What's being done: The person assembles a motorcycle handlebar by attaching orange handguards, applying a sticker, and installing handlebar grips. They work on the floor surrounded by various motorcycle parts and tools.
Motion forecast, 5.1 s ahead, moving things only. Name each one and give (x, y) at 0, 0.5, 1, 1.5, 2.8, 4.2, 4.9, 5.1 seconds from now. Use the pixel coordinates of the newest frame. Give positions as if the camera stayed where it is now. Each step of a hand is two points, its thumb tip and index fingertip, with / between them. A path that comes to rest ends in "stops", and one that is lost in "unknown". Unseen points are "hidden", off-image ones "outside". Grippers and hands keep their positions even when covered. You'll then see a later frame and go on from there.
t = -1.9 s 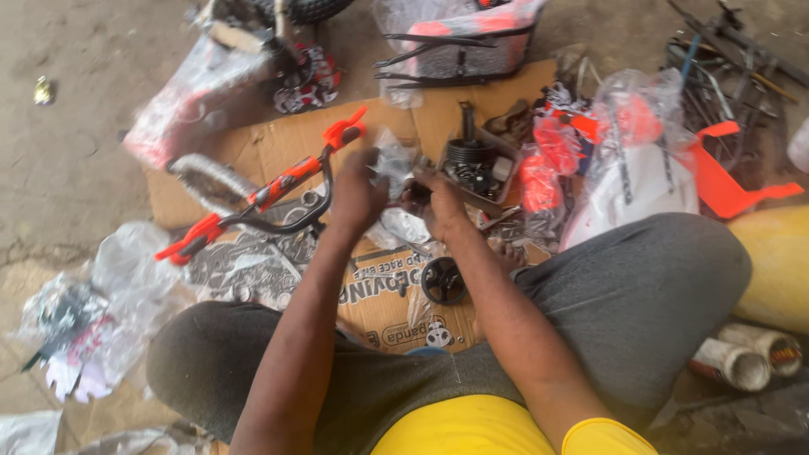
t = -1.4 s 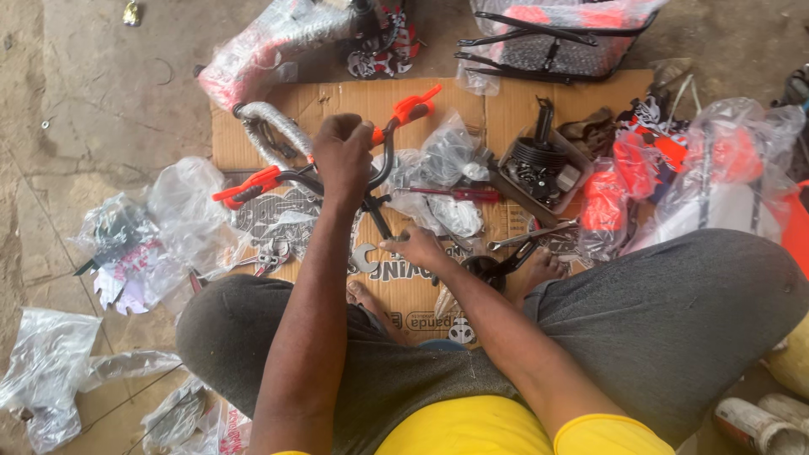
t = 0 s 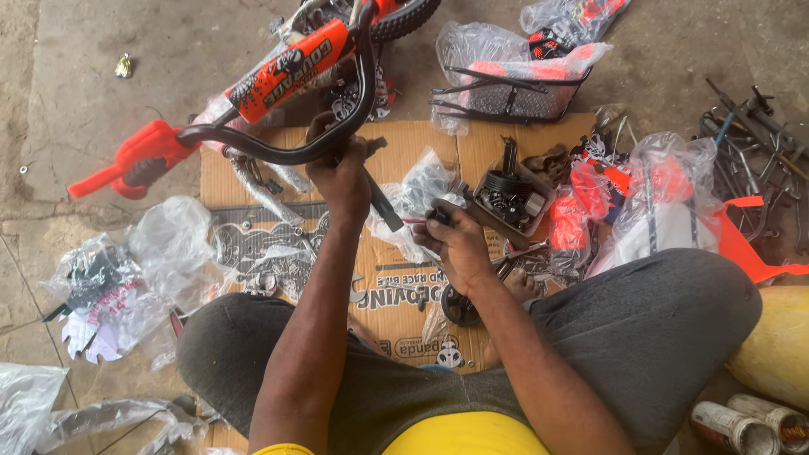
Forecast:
black handlebar with orange grips and pad: (310, 126) (319, 129) (321, 131) (415, 130) (485, 209) (427, 195) stops
small black plastic stem cap: (442, 211) (434, 216) (416, 220) (417, 210) (426, 213) (377, 205) stops
left hand: (358, 140)/(341, 113) (368, 143)/(345, 117) (370, 139)/(346, 116) (425, 163)/(428, 156) (349, 181)/(388, 178) (274, 193)/(308, 187) (272, 188)/(310, 188) (296, 178)/(312, 178)
right hand: (431, 218)/(429, 202) (433, 217)/(438, 216) (406, 229)/(416, 210) (430, 205)/(424, 233) (440, 197)/(431, 201) (402, 224)/(411, 195) (397, 217)/(395, 212) (398, 216)/(395, 205)

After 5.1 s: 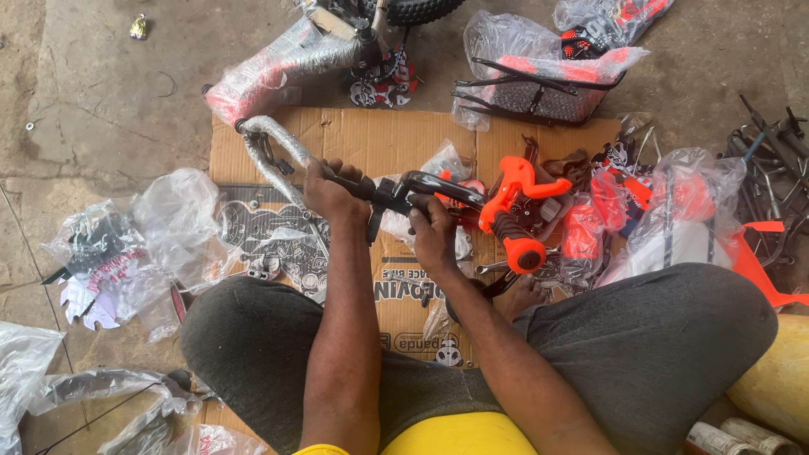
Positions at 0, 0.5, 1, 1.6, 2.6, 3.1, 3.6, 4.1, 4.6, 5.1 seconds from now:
black handlebar with orange grips and pad: (445, 192) (437, 190) (437, 193) (433, 197) (440, 200) (439, 200) (441, 200) (428, 209) (442, 210) (435, 198)
small black plastic stem cap: (393, 196) (386, 193) (385, 195) (384, 199) (389, 200) (388, 200) (390, 199) (378, 203) (392, 204) (387, 197)
left hand: (310, 161)/(326, 162) (301, 162)/(318, 157) (307, 153)/(327, 160) (295, 168)/(319, 163) (303, 165)/(325, 161) (302, 164)/(322, 158) (304, 162)/(325, 160) (299, 162)/(319, 162) (309, 162)/(329, 162) (311, 156)/(330, 153)
right hand: (411, 209)/(408, 198) (410, 204)/(405, 218) (399, 214)/(408, 213) (403, 207)/(403, 222) (410, 207)/(407, 227) (411, 197)/(404, 223) (410, 204)/(409, 227) (391, 226)/(401, 228) (415, 227)/(416, 230) (400, 217)/(407, 216)

